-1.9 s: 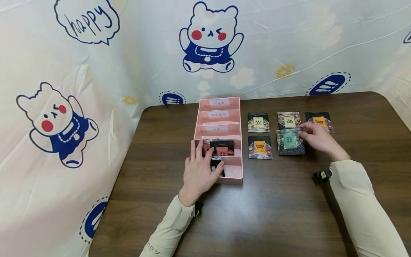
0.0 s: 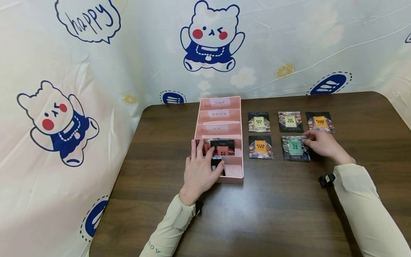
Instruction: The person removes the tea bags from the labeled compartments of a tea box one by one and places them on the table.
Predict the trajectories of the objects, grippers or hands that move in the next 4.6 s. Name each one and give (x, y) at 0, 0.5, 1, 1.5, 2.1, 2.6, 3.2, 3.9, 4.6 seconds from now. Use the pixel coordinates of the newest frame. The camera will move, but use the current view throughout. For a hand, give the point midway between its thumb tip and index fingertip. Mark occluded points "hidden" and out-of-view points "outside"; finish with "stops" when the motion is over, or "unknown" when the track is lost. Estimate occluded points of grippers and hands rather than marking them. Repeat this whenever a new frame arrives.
right hand: (298, 138) (298, 138) (298, 137) (294, 132) (253, 126) (232, 134) (226, 143) stops

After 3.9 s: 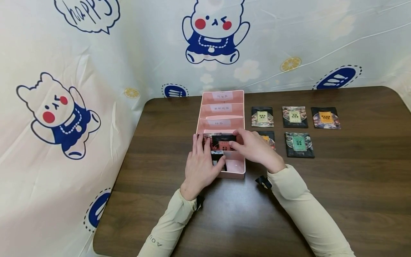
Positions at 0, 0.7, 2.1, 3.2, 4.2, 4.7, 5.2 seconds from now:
pink-label tea bag: (224, 144) (224, 145) (224, 146) (226, 143) (230, 136) (236, 134) (247, 134)
right hand: (225, 139) (226, 140) (226, 146) (230, 139) (234, 131) (240, 129) (251, 127)

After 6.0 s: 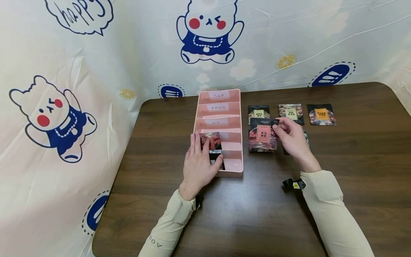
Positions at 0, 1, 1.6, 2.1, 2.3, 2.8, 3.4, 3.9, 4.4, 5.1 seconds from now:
pink-label tea bag: (263, 135) (290, 136) (305, 138) (320, 140) (323, 141) (330, 144) stops
right hand: (268, 124) (296, 125) (312, 129) (325, 130) (329, 131) (334, 133) (336, 134) stops

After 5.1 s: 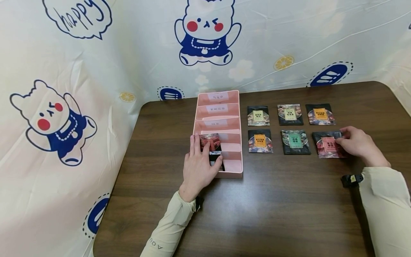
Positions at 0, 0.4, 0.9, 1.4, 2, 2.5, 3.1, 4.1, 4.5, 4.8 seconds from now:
right hand: (335, 136) (336, 134) (328, 129) (296, 121) (257, 126) (234, 132) (216, 138) (209, 138) (208, 140) (207, 142)

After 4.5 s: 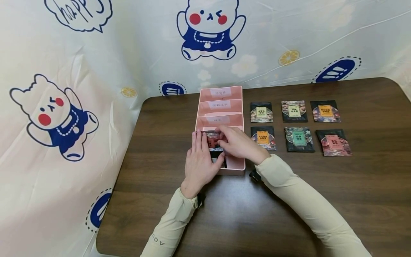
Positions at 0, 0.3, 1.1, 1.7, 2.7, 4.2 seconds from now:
red-label tea bag: (213, 140) (213, 140) (213, 140) (212, 140) (217, 138) (224, 130)
right hand: (210, 137) (210, 139) (209, 139) (211, 139) (218, 135) (227, 121)

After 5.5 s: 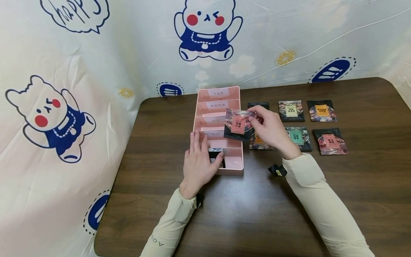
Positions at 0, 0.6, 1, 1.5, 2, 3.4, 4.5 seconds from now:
red-label tea bag: (238, 125) (247, 126) (252, 128) (258, 128) (263, 131) (265, 155) (264, 164)
right hand: (243, 114) (250, 115) (255, 117) (262, 116) (266, 120) (267, 146) (267, 155)

